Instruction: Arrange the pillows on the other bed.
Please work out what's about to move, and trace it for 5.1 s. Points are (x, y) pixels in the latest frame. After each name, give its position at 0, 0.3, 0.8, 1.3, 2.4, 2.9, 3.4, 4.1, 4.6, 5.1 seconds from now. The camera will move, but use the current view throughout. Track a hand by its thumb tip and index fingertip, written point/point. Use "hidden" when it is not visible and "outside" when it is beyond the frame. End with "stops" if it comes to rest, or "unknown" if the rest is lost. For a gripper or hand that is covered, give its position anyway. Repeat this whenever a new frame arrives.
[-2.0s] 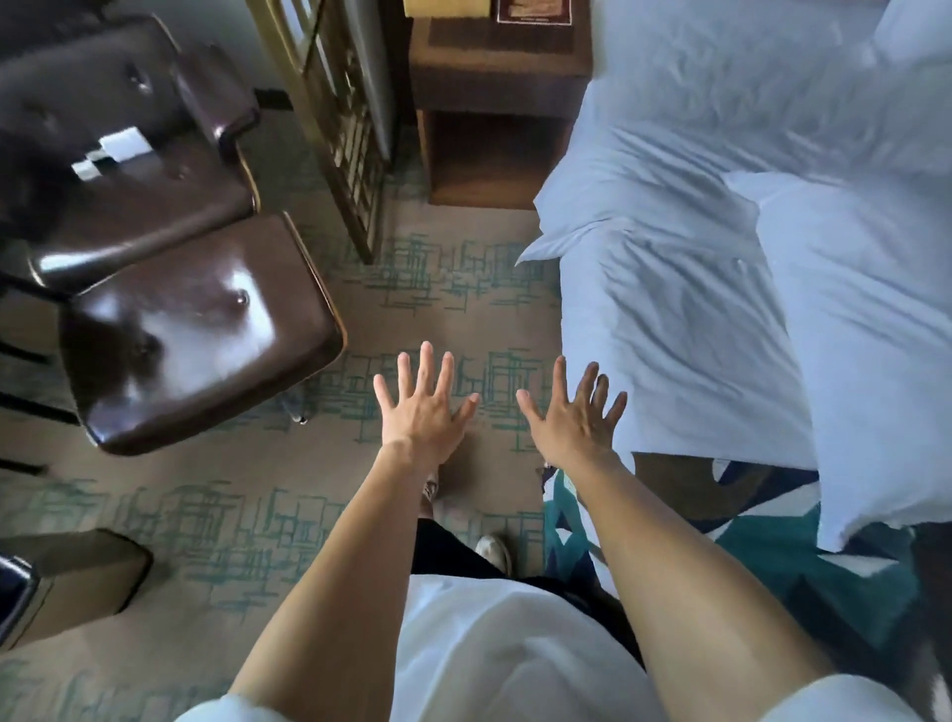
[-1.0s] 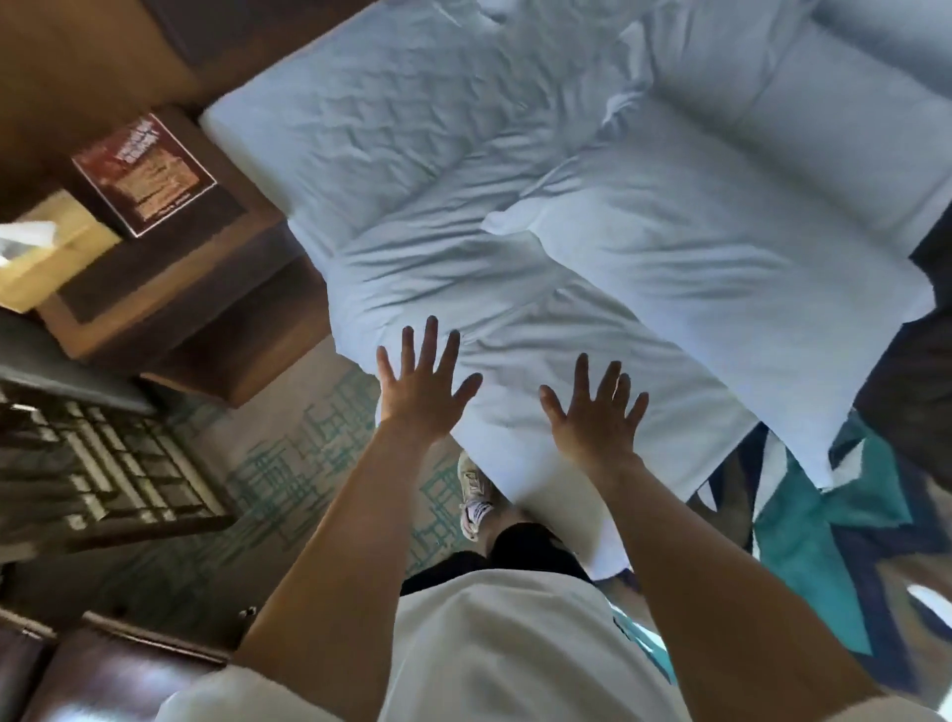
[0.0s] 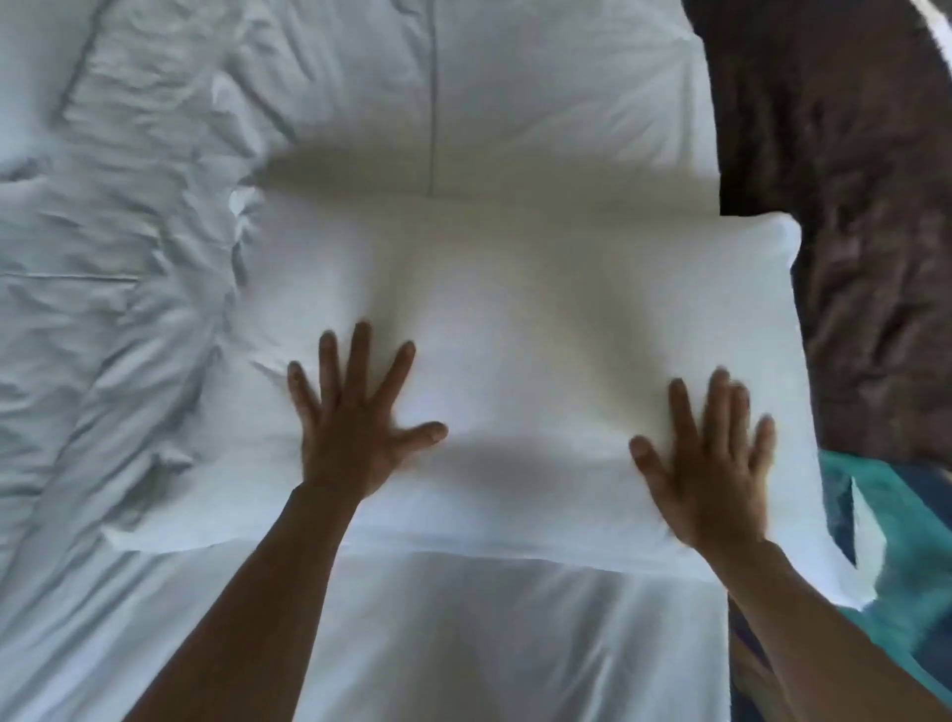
white pillow: (513, 380) (513, 380) (513, 380) (513, 380) (513, 343) (509, 377) (542, 408) (563, 660) (507, 661) outside
left hand: (440, 428)/(402, 345) (367, 486)/(300, 399) (457, 377)/(449, 323) (486, 276)/(478, 231) (424, 211)/(419, 212) (367, 208)/(350, 211) (250, 239)/(237, 264) outside outside outside
right hand: (642, 442)/(684, 386) (696, 484)/(750, 443) (460, 378)/(475, 324) (484, 264)/(499, 232) (584, 212)/(606, 221) (671, 239)/(687, 254) (841, 269)/(832, 292) (211, 671)/(302, 495) outside outside

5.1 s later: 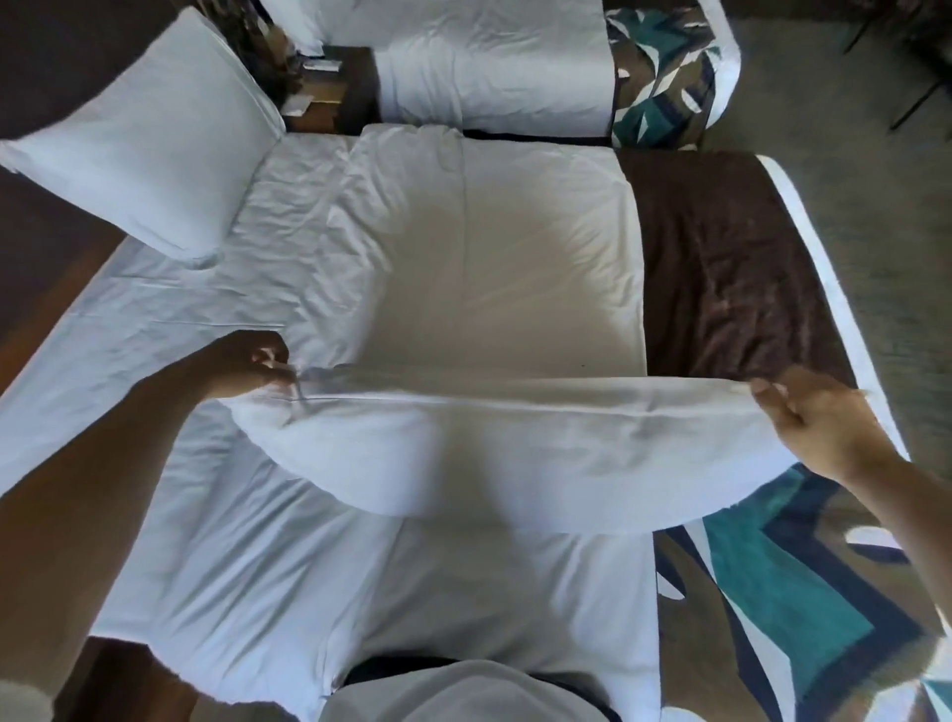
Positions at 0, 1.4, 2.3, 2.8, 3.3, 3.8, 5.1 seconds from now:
white pillow: (513, 450) (491, 439) (58, 379) outside outside outside outside
left hand: (284, 379)/(280, 367) (254, 392)/(259, 384) outside outside outside outside outside
right hand: (753, 377)/(784, 397) (669, 352)/(671, 350) (150, 202)/(188, 206) outside outside outside/(0, 223) outside

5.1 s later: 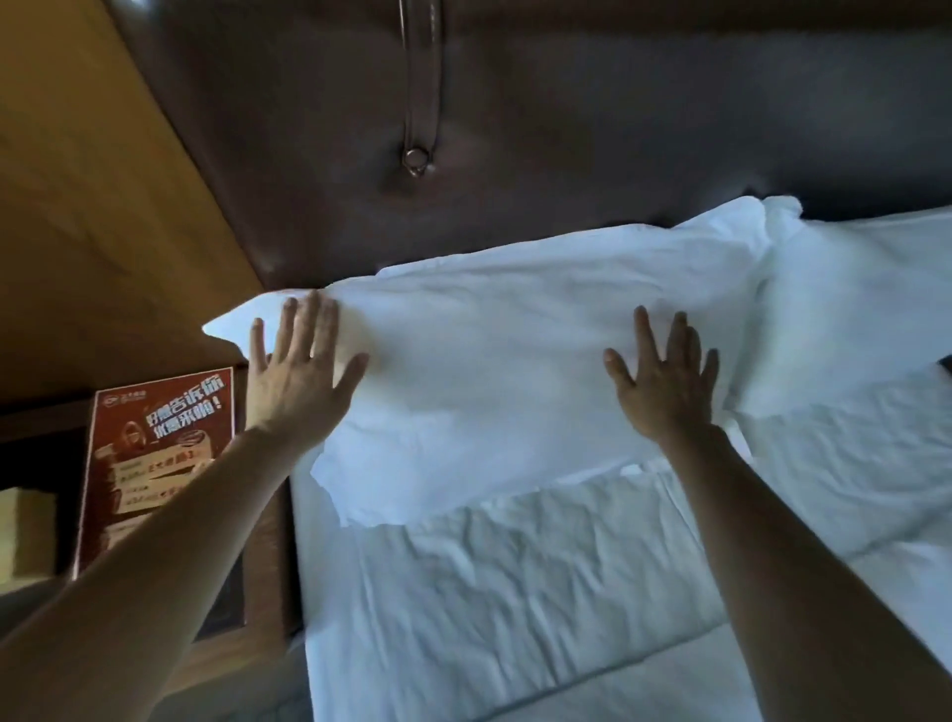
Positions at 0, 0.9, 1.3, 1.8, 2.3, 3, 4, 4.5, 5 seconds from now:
left hand: (361, 353)/(328, 300) outside unknown
right hand: (611, 354)/(643, 318) outside unknown

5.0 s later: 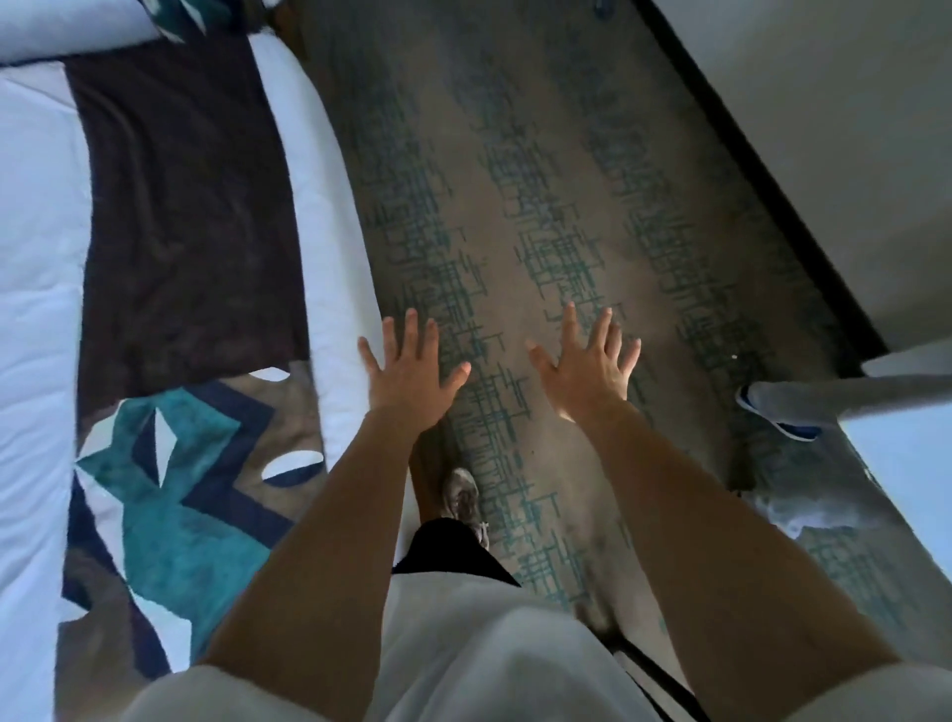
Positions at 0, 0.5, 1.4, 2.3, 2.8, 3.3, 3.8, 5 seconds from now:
left hand: (467, 363)/(430, 317) (444, 267)/(404, 233) (448, 110)/(403, 97) outside outside outside outside outside
right hand: (533, 340)/(574, 304) (490, 244)/(522, 211) (483, 88)/(500, 60) outside outside outside outside outside

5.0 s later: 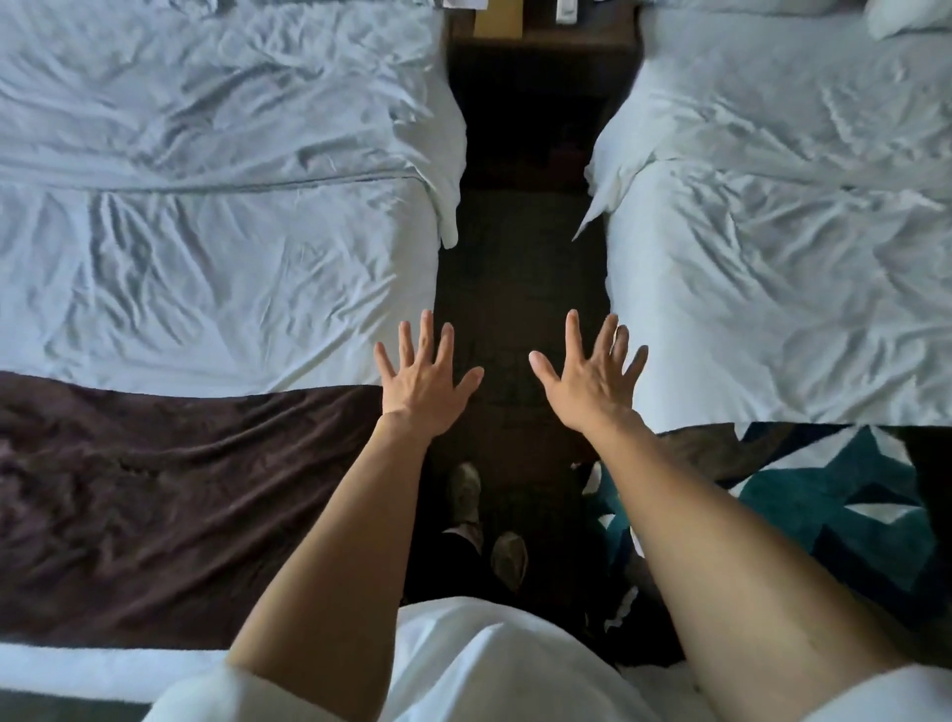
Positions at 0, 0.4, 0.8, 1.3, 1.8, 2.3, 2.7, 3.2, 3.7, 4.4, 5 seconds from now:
left hand: (479, 365)/(445, 322) (458, 230)/(426, 196) (439, 137)/(410, 109) (433, 29)/(401, 14) outside outside outside outside outside outside outside
right hand: (537, 353)/(577, 312) (516, 219)/(555, 186) (491, 113)/(526, 83) (484, 4)/outside outside outside outside outside outside outside outside

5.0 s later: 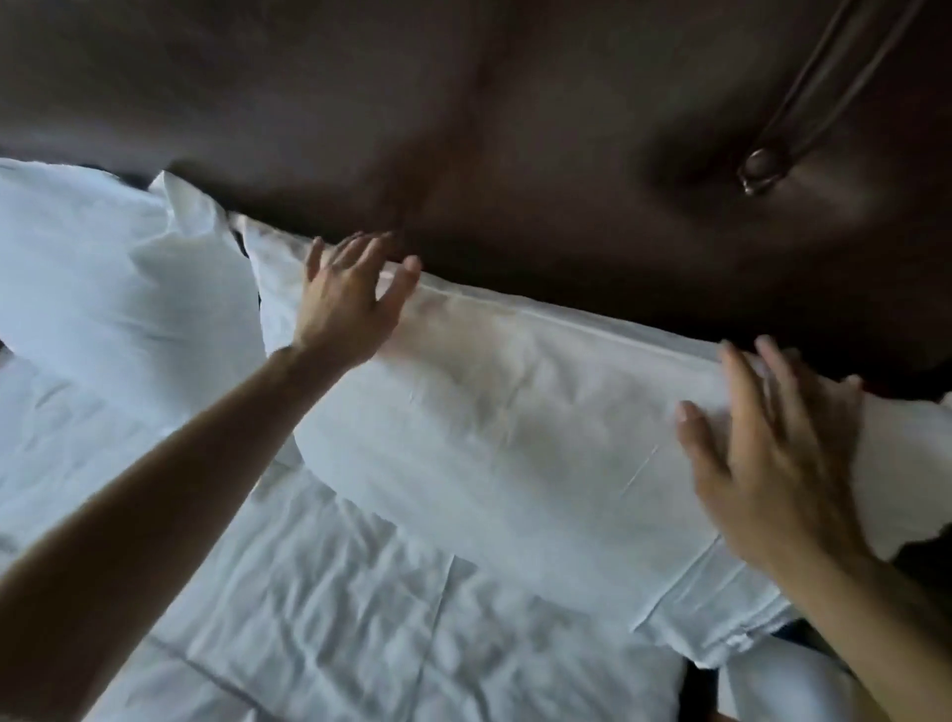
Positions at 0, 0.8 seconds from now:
left hand: (411, 260)/(396, 246) (416, 473)/(387, 389)
right hand: (696, 396)/(745, 343) (645, 599)/(695, 500)

